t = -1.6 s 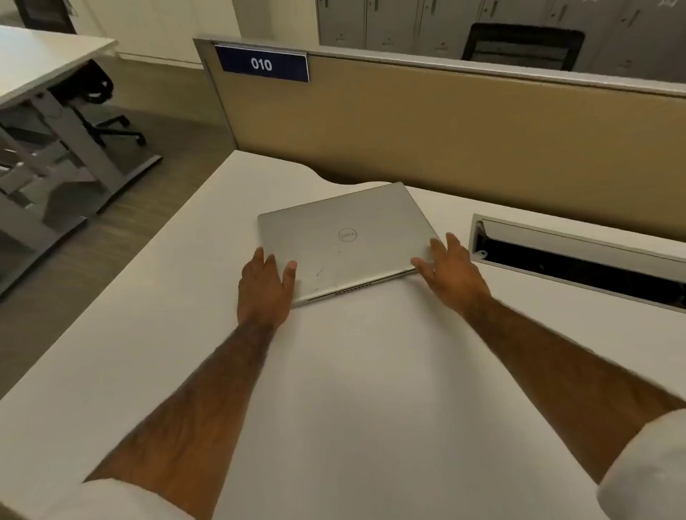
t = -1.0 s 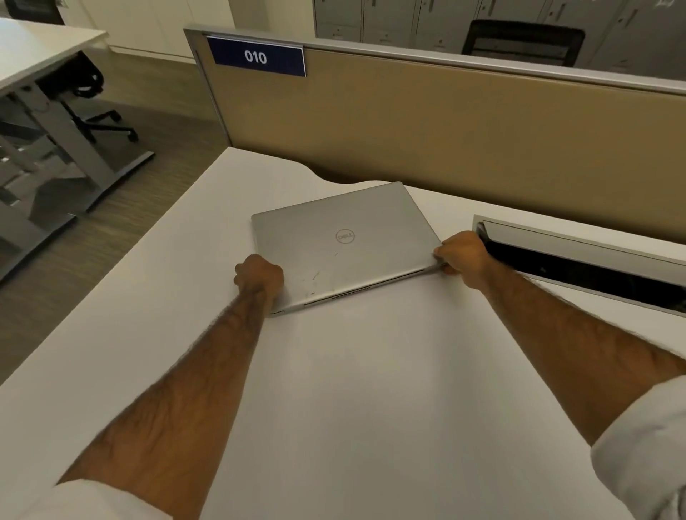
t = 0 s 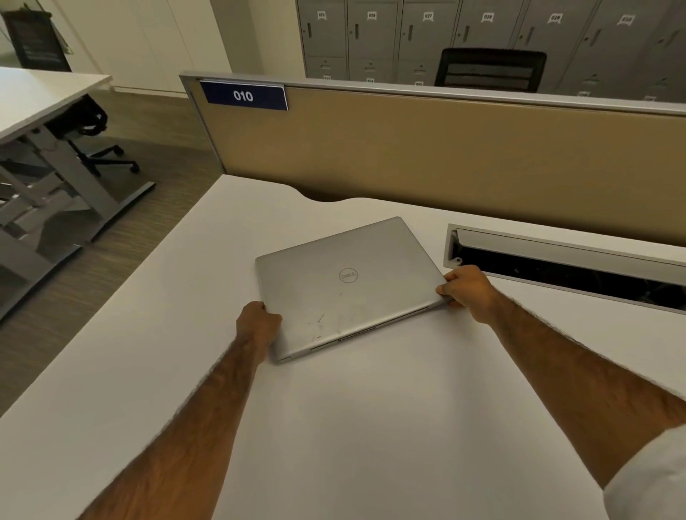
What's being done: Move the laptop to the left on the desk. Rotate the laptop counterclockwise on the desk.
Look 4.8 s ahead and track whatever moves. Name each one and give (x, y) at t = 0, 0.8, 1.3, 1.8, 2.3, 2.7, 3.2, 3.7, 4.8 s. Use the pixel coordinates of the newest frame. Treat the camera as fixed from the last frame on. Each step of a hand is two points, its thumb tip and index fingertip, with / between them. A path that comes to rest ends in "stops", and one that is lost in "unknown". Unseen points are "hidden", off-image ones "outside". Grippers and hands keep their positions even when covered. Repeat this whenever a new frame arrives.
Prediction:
silver Dell laptop: (348, 279) (369, 307) (380, 315) (437, 354) (472, 378) (468, 379) (470, 377) (479, 389) (538, 423)
left hand: (275, 320)/(274, 314) (290, 341)/(280, 333) (307, 347)/(291, 335) (358, 388)/(334, 370) (385, 416)/(361, 397) (389, 369)/(347, 337) (424, 337)/(417, 308) (432, 348)/(424, 322) (476, 415)/(443, 387)
right hand: (438, 292)/(441, 292) (447, 309)/(462, 310) (463, 319)/(469, 307) (530, 360)/(536, 343) (569, 388)/(576, 375) (584, 395)/(601, 378) (519, 448)/(528, 443) (525, 452)/(528, 439) (622, 444)/(620, 422)

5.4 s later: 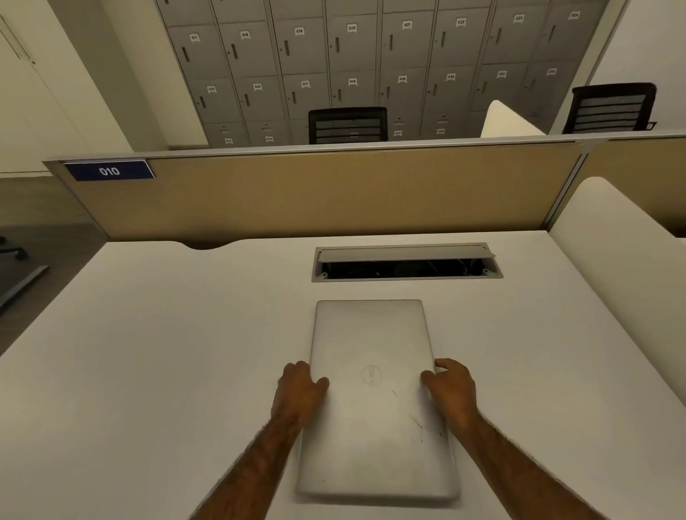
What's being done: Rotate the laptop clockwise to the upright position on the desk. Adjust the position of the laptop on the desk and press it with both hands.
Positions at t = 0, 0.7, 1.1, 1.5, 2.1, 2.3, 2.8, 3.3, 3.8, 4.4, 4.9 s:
silver Dell laptop: (372, 378) (371, 379) (374, 373) (376, 371) (375, 370) (376, 369) (382, 370) (382, 370) (378, 373) stops
left hand: (325, 377)/(308, 372) (324, 381)/(315, 364) (332, 392)/(310, 382) (338, 395)/(314, 390) (329, 337)/(298, 315) (333, 334)/(310, 308) (324, 336)/(311, 332) (307, 361)/(299, 365) (300, 385)/(290, 392) (292, 377)/(290, 366) (288, 378)/(290, 370)
right hand: (425, 377)/(429, 369) (412, 380)/(424, 382) (404, 357)/(417, 357) (405, 346)/(416, 348) (463, 428)/(498, 428) (439, 431)/(460, 437) (448, 410)/(469, 413) (452, 378)/(471, 368) (444, 363)/(459, 349) (460, 374)/(462, 375) (459, 375)/(460, 373)

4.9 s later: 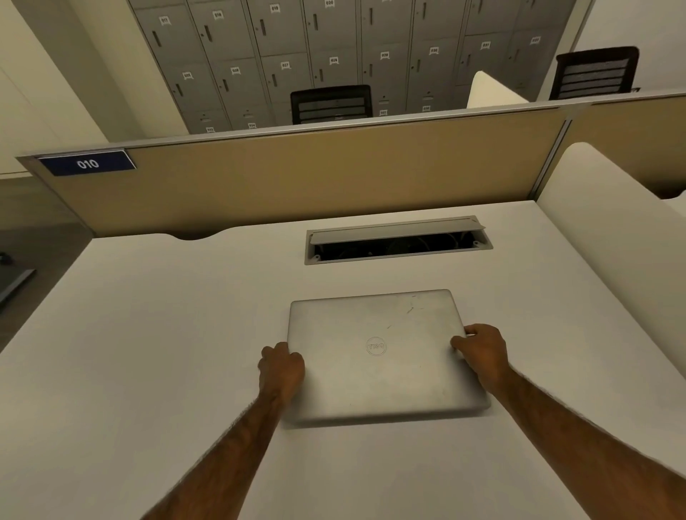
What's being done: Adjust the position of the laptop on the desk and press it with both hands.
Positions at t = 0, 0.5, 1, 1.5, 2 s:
left hand: (287, 358)/(288, 350) (291, 361)/(289, 355) (296, 362)/(289, 359) (320, 358)/(293, 331) (359, 368)/(337, 332)
right hand: (452, 343)/(454, 340) (456, 345)/(455, 341) (457, 347)/(457, 346) (446, 346)/(464, 326) (379, 362)/(395, 326)

